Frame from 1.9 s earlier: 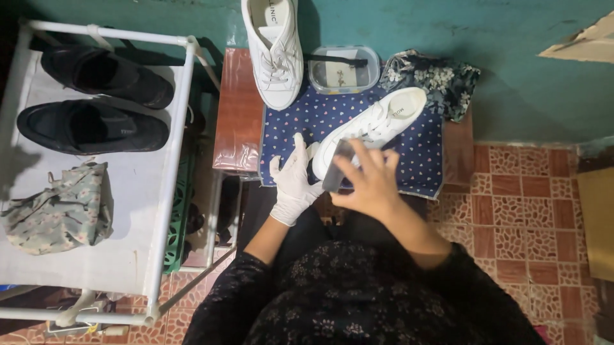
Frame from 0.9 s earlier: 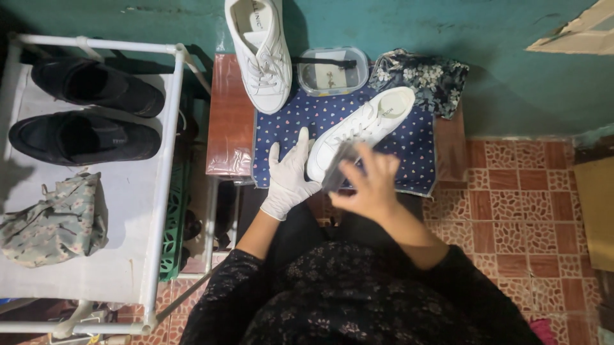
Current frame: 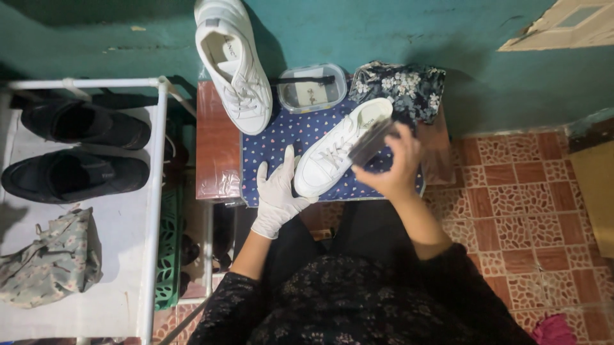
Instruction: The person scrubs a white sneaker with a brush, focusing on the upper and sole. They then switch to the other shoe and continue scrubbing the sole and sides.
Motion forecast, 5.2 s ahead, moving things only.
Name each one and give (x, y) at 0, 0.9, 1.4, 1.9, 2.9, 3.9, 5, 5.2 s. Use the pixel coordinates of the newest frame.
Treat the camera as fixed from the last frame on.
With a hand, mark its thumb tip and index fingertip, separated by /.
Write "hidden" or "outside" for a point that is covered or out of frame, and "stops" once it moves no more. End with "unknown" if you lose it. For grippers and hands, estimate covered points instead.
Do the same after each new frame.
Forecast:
dark rectangular shoe brush: (371, 143) (388, 133) (392, 134) (398, 124) (410, 117) (409, 91) (407, 122) (391, 130)
right hand: (356, 165)/(385, 138) (370, 157)/(410, 119) (373, 158)/(415, 121) (375, 147)/(421, 109) (384, 141)/(431, 100) (389, 109)/(430, 68) (396, 129)/(442, 113) (372, 148)/(422, 116)

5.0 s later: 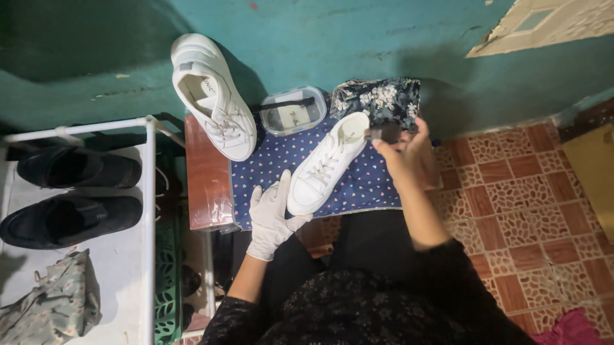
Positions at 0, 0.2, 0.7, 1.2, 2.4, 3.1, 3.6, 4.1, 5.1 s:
white lace-up sneaker: (326, 165) (327, 164) (327, 164) (339, 166) (320, 196) (296, 186) (291, 192) (288, 188) (289, 187)
dark rectangular shoe brush: (387, 132) (372, 142) (387, 149) (436, 169) (454, 175) (385, 172) (355, 175) (333, 174) (335, 175)
left hand: (310, 220)/(285, 172) (310, 220)/(286, 173) (308, 223)/(287, 173) (345, 157)/(347, 142) (301, 160)/(289, 178) (284, 170)/(279, 178) (270, 177)/(268, 178) (262, 215)/(223, 167) (265, 212)/(232, 162)
right hand: (378, 140)/(420, 120) (356, 161)/(399, 126) (372, 163)/(420, 132) (426, 179)/(466, 167) (456, 185)/(492, 174) (379, 190)/(413, 162) (346, 199)/(374, 158) (333, 202)/(340, 158) (330, 201)/(342, 156)

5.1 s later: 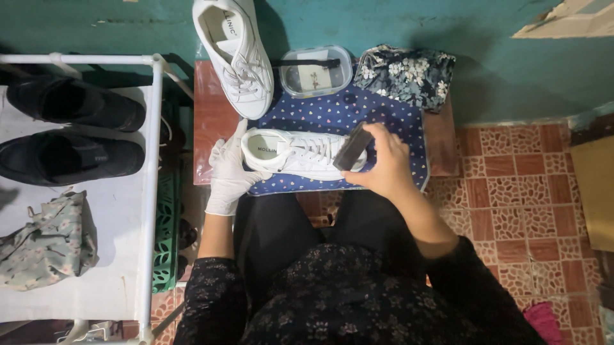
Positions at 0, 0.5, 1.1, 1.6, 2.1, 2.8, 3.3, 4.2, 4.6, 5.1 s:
white lace-up sneaker: (302, 153) (303, 153) (307, 154) (312, 156) (325, 146) stops
dark rectangular shoe brush: (353, 148) (361, 155) (366, 161) (396, 146) (380, 143) (375, 139) (369, 148) (386, 138) (369, 153) (382, 141)
left hand: (274, 176)/(245, 118) (275, 183)/(246, 121) (273, 166)/(246, 121) (300, 158)/(288, 156) (322, 154)/(305, 156) (315, 128)/(287, 75) (325, 133)/(295, 75) (319, 130)/(289, 75) stops
right hand: (343, 175)/(365, 128) (348, 183)/(369, 139) (356, 189)/(380, 144) (382, 167)/(425, 132) (359, 163)/(397, 134) (358, 163)/(390, 122) (355, 174)/(383, 136) (373, 158)/(401, 120) (354, 177)/(375, 141) (364, 160)/(389, 130)

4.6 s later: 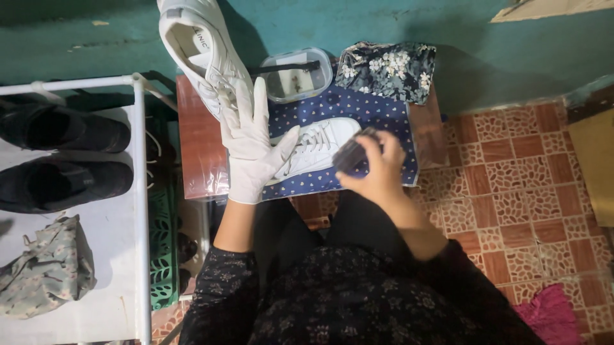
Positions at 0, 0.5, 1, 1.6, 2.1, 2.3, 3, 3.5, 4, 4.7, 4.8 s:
dark rectangular shoe brush: (354, 151) (366, 138) (370, 138) (369, 135) (368, 121) (363, 127) (355, 136) (368, 128) (368, 126) (362, 144) (364, 142)
left hand: (299, 134)/(262, 82) (298, 136)/(260, 85) (296, 134)/(263, 83) (297, 136)/(265, 85) (297, 137)/(265, 86) (296, 137)/(264, 86) (296, 139)/(267, 90) (301, 139)/(294, 121) stops
right hand: (342, 176)/(359, 139) (350, 159)/(372, 127) (357, 160)/(380, 130) (349, 163)/(376, 132) (355, 140)/(391, 102) (350, 152)/(381, 107) (344, 159)/(363, 113) (354, 151)/(384, 109) (356, 151)/(385, 108) (346, 166)/(373, 126) (348, 167)/(375, 124)

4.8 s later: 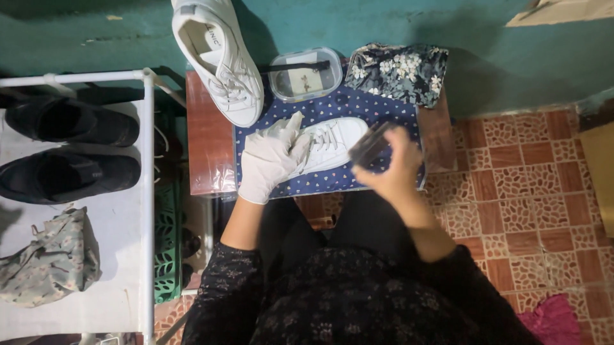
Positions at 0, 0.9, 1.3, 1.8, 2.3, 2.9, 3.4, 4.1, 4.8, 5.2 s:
dark rectangular shoe brush: (371, 145) (360, 151) (353, 154) (332, 167) (349, 159) (352, 162) (380, 133) (371, 128) (355, 120) (364, 112)
right hand: (354, 168)/(384, 127) (343, 168)/(375, 135) (335, 169)/(369, 139) (312, 188)/(336, 151) (334, 177)/(356, 137) (342, 182)/(355, 142) (361, 162)/(412, 114) (355, 147)/(384, 107) (338, 143)/(367, 97) (351, 126)/(373, 104)

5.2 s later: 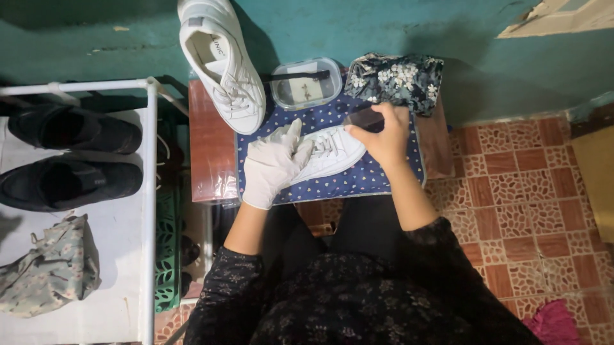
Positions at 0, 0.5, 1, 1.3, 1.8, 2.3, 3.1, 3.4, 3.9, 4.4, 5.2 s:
dark rectangular shoe brush: (365, 119) (374, 124) (390, 133) (383, 136) (374, 140) (369, 146) (364, 159) (362, 164) (354, 172) (376, 149) (367, 117)
right hand: (351, 132)/(373, 111) (363, 136)/(381, 114) (373, 151)/(393, 128) (371, 152)/(395, 125) (361, 162)/(387, 121) (357, 166)/(378, 128) (351, 179)/(372, 145) (347, 182)/(369, 153) (341, 191)/(365, 159) (358, 166)/(397, 132) (349, 134)/(380, 98)

